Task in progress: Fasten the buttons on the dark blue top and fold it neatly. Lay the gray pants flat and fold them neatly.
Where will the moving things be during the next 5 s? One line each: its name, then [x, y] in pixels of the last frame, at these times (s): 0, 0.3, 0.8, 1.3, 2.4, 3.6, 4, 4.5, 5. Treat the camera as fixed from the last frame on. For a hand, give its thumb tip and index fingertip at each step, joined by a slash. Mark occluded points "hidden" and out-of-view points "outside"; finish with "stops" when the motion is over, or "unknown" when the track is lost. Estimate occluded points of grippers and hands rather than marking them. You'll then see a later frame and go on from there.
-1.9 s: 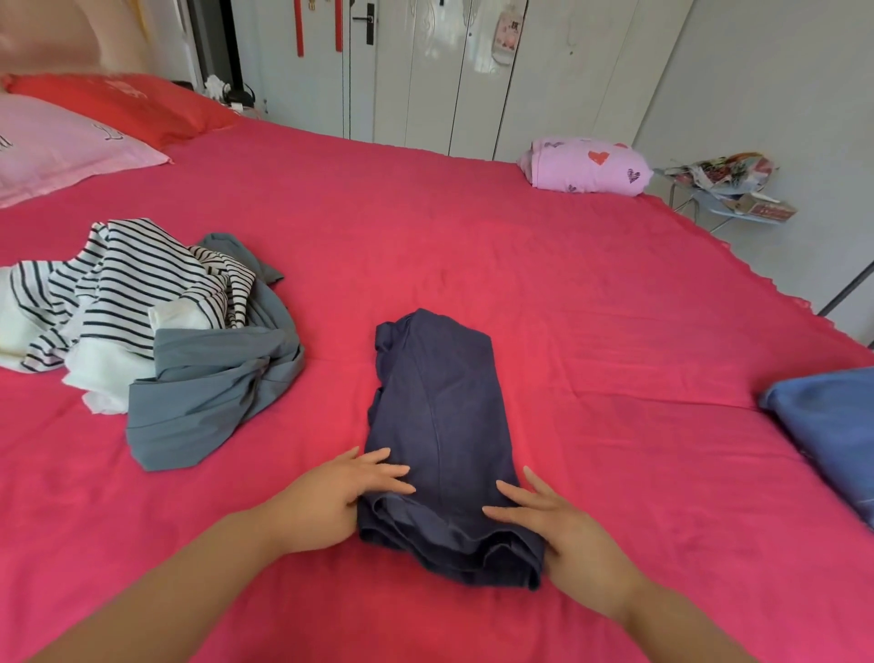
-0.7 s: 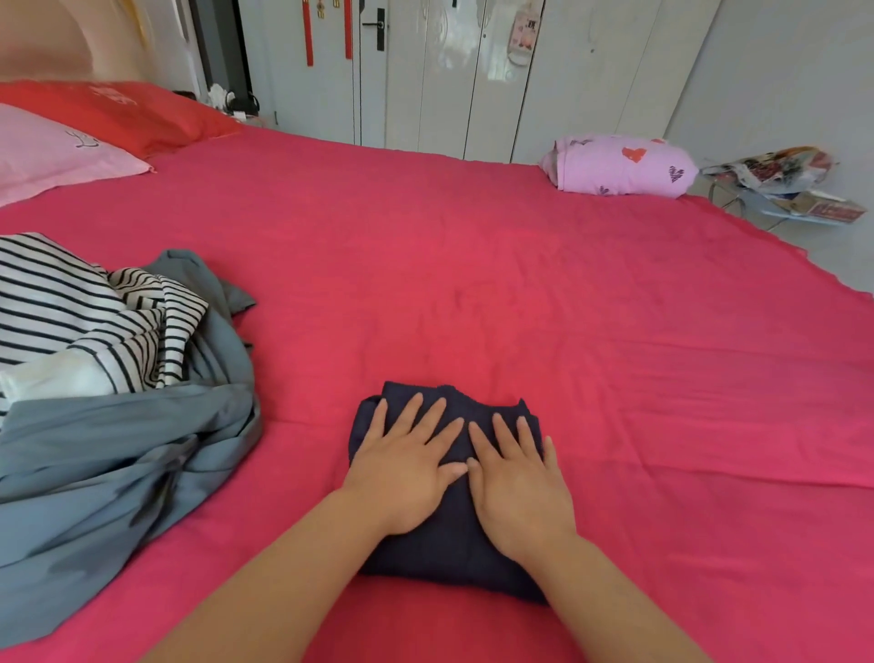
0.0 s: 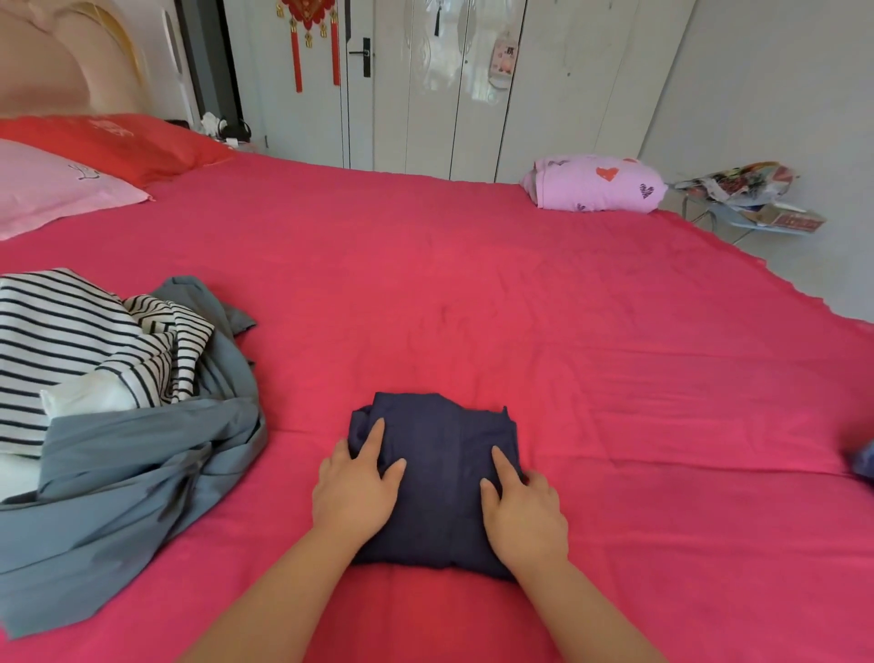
dark blue top: [437, 481] [451, 476] outside outside outside stops
gray pants: [157, 458] [157, 458] hidden hidden hidden [184, 440] [205, 468] [390, 379] [508, 461]
left hand: [400, 456]/[377, 415] [401, 443]/[382, 407] [754, 463]/[703, 417] outside outside [40, 512]/[45, 435] [16, 493]/[71, 408] [154, 529]/[199, 435] [308, 522]/[338, 434]
right hand: [484, 476]/[496, 442] [491, 467]/[498, 431] outside outside outside [160, 538]/[173, 437] [169, 496]/[163, 482] [551, 434]/[529, 429] [792, 536]/[769, 523]

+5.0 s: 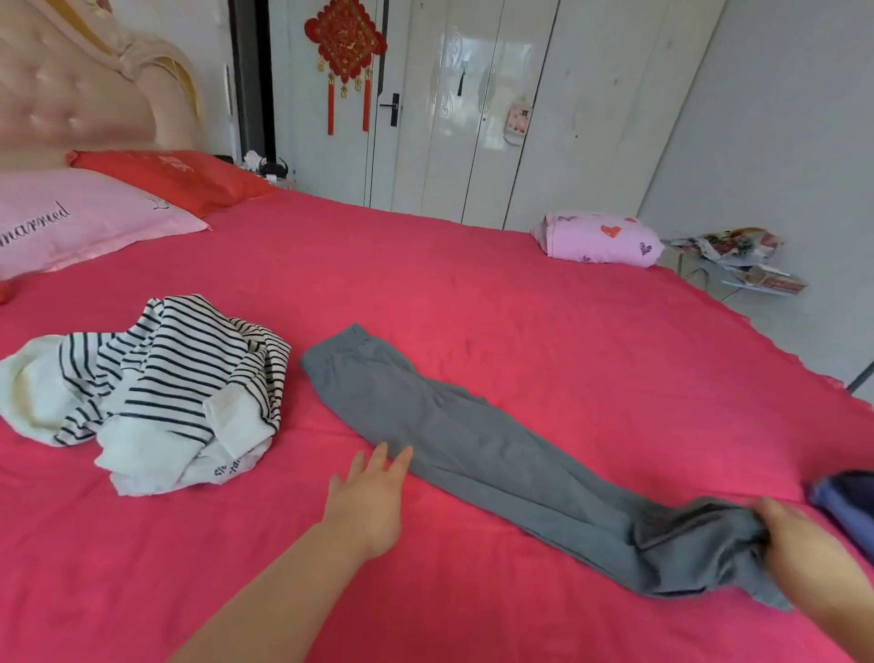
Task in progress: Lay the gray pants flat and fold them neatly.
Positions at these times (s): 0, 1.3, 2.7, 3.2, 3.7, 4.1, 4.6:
gray pants: [526, 476] [611, 555] [660, 492] [588, 493] [558, 506] [564, 511] [571, 515]
left hand: [385, 501]/[406, 436] [549, 542]/[537, 507] [461, 300]/[467, 295] [413, 343]/[411, 336] [378, 436]/[374, 423] [371, 450]/[369, 439] [370, 448]/[365, 451]
right hand: [753, 536]/[736, 526] outside/[738, 606] [852, 435]/[804, 414] [685, 401]/[675, 398] [624, 496]/[586, 477] [640, 565]/[597, 540] [593, 590]/[547, 558]

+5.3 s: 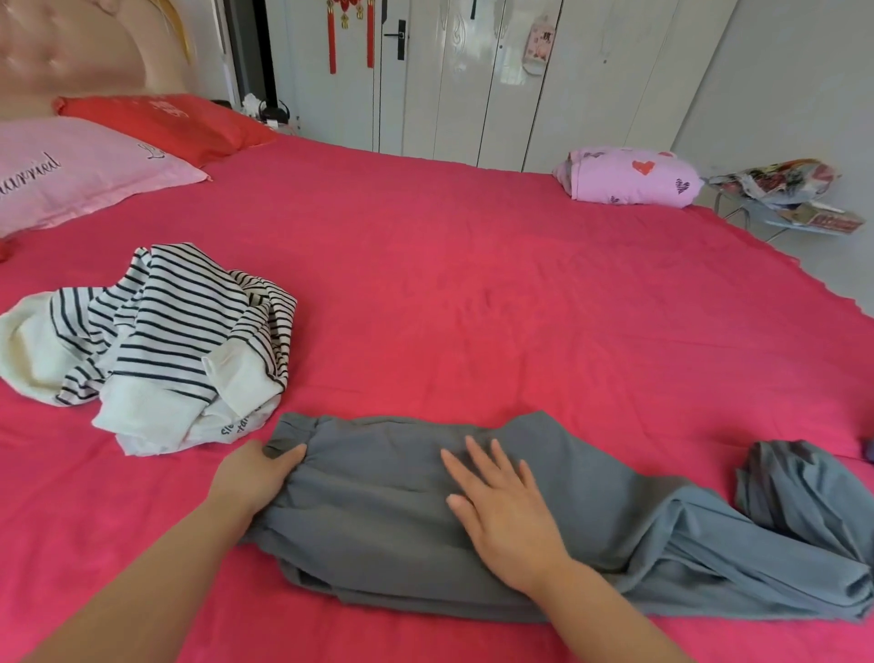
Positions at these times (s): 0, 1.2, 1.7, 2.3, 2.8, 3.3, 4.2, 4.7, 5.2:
gray pants: [567, 513] [534, 525] [511, 511] [483, 501] [510, 502] [524, 503] [518, 508] [524, 502] [559, 504]
left hand: [303, 440]/[287, 467] [298, 430]/[280, 461] [296, 428]/[252, 411] [551, 538]/[584, 495] [697, 621]/[665, 520] [656, 572]/[621, 536] [635, 547]/[619, 514] [647, 500]/[620, 469] [588, 424]/[574, 436]
right hand: [457, 499]/[450, 445] [543, 517]/[536, 468] [661, 541]/[647, 501] [796, 580]/[767, 560] [867, 536]/outside outside outside outside outside

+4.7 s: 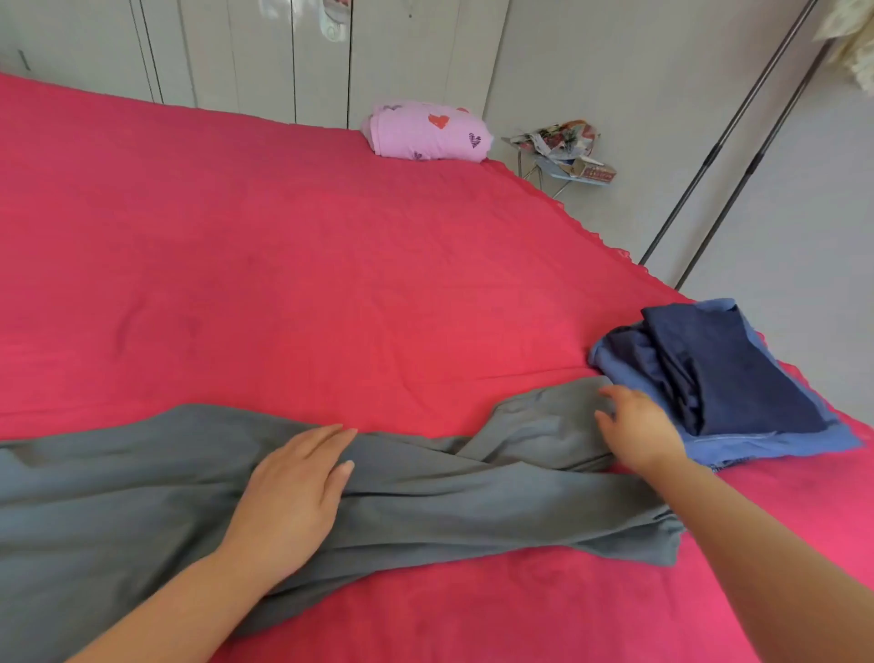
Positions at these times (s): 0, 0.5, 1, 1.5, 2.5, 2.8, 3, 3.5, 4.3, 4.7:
gray pants: [239, 499] [303, 485] [300, 467] [304, 480] [260, 496] [235, 512] [255, 503] [264, 505] [251, 513] [186, 519]
left hand: [350, 462]/[350, 431] [326, 389]/[315, 405] [363, 515]/[352, 448] [276, 468]/[308, 421] [272, 614]/[289, 574] [160, 508]/[187, 486] [150, 457]/[180, 409] [172, 466]/[174, 412] [194, 495]/[205, 432] outside
right hand: [601, 415]/[604, 389] [606, 382]/[600, 373] [626, 469]/[656, 435] [653, 356]/[668, 361] [380, 534]/[376, 493] [404, 442]/[425, 461] [392, 405]/[395, 410] [390, 368]/[404, 377] [385, 432]/[405, 401] [236, 479]/[257, 425]

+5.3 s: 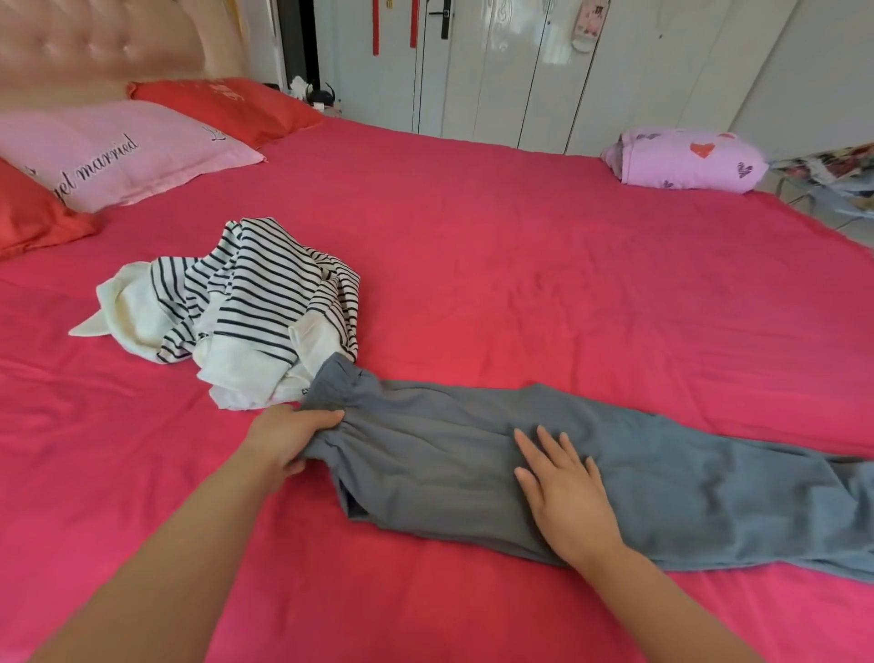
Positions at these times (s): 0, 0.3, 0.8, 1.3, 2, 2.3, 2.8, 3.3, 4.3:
gray pants: [601, 485] [645, 482] [704, 492] [694, 493] [551, 482] [526, 479] [579, 484] [585, 486] [566, 486]
left hand: [344, 411]/[336, 413] [489, 365]/[477, 364] [670, 463]/[669, 433] [545, 439]/[512, 440] [480, 428]/[456, 371] [616, 477]/[590, 433] [613, 482]/[578, 457] [613, 478]/[586, 424] [600, 499]/[574, 463]
right hand: [514, 465]/[517, 428] [548, 439]/[546, 417] [667, 462]/[650, 436] [655, 477]/[659, 444] [567, 485]/[548, 428] [725, 517]/[688, 468] outside outside outside

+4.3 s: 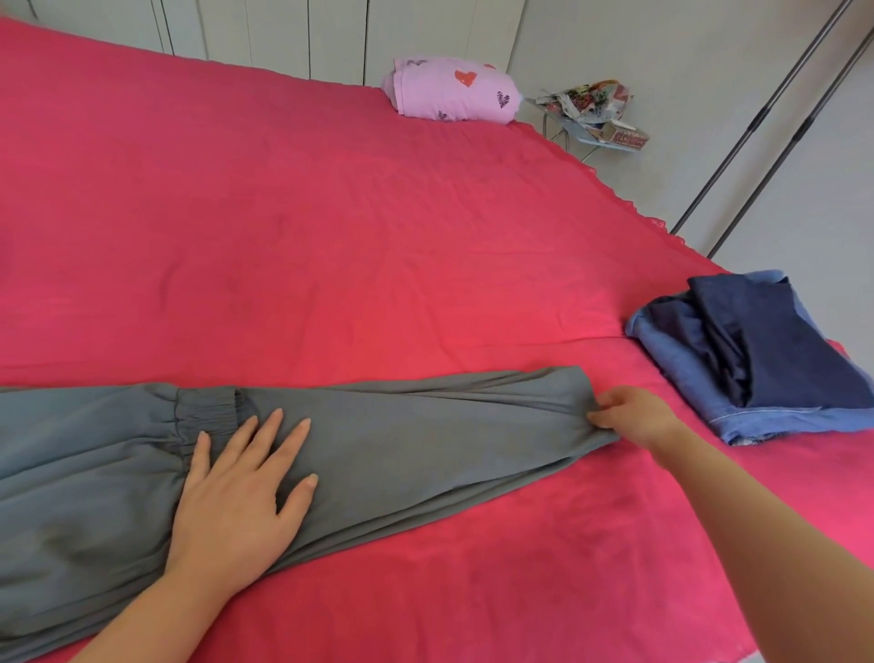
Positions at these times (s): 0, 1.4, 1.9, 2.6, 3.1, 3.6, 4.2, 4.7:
gray pants: [280, 472] [289, 467] [183, 491] [134, 509] [156, 501] [55, 518] outside outside
left hand: [307, 479]/[293, 439] [467, 455]/[454, 407] [334, 395]/[325, 369] [296, 442]/[308, 406] [311, 483]/[314, 435] [51, 420]/[72, 379] outside outside
right hand: [588, 420]/[590, 417] [563, 415]/[581, 433] [412, 357]/[422, 348] [332, 472]/[341, 454] [435, 451]/[461, 439] [244, 344]/[227, 354] outside [14, 575]/[124, 448]

